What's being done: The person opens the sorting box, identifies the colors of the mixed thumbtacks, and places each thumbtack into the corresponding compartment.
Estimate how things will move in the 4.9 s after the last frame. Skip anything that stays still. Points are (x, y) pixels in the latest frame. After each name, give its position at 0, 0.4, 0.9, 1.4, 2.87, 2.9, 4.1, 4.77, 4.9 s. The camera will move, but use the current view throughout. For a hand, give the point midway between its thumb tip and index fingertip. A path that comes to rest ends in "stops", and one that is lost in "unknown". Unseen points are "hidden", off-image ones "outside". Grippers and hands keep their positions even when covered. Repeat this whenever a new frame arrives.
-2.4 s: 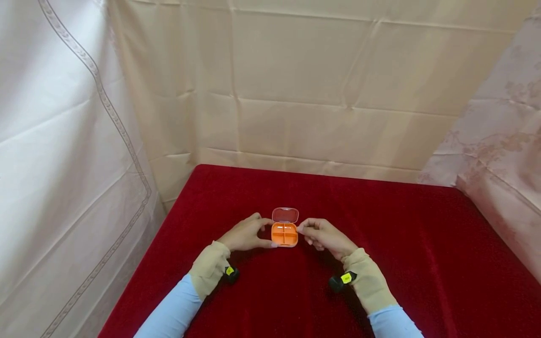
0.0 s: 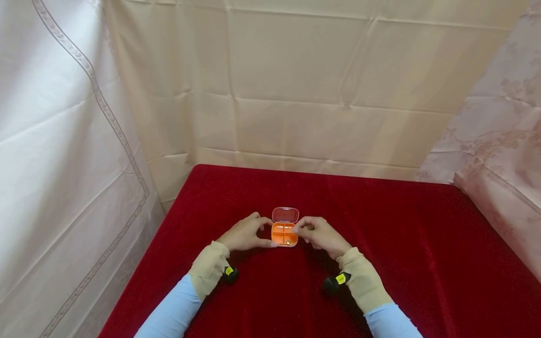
right hand: (297, 229) (334, 220) (328, 226) (326, 225) (328, 228) (328, 228) (324, 222) stops

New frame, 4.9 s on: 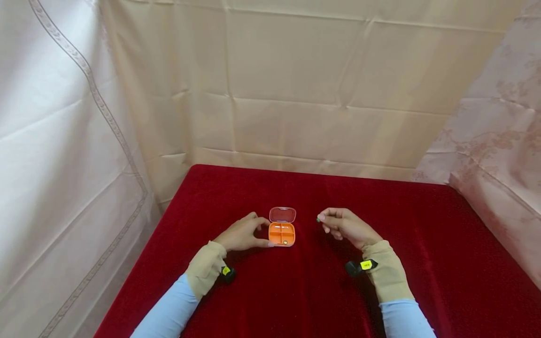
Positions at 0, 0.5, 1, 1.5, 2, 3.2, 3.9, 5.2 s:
green thumbtack: (319, 220) (317, 219) (316, 220) (315, 222) (312, 224) (300, 228) (296, 226) (291, 226)
right hand: (320, 219) (319, 219) (318, 220) (317, 222) (314, 224) (303, 228) (297, 228) (293, 226)

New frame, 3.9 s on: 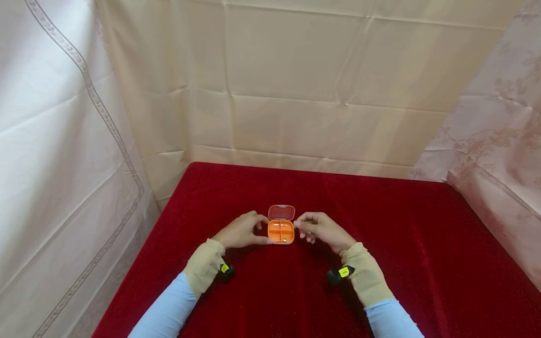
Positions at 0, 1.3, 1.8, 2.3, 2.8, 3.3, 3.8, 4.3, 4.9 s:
right hand: (296, 225) (293, 224) (291, 223) (291, 225) (319, 213) (320, 216) (322, 218) (322, 217) (326, 214)

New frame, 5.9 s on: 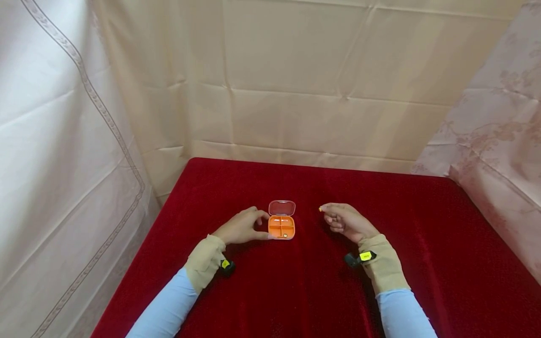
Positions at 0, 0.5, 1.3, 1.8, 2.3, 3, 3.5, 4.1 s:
yellow thumbtack: (320, 208) (318, 210) (314, 210) (311, 212) (309, 213) (304, 215) (298, 218) (294, 219)
right hand: (322, 211) (319, 211) (316, 213) (313, 215) (310, 215) (305, 217) (300, 220) (297, 222)

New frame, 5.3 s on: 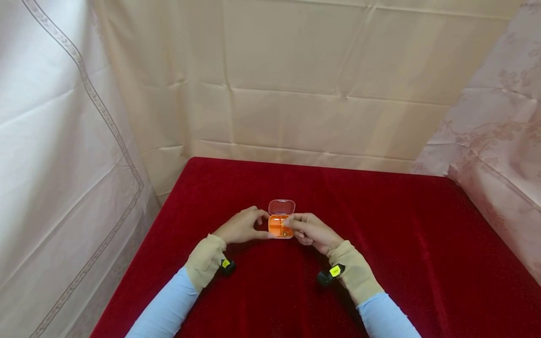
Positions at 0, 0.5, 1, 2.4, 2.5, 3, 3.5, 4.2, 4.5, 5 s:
right hand: (286, 226) (284, 228) (283, 227) (295, 204) (294, 204) (292, 209) (291, 217) (290, 228) (290, 228) (284, 228)

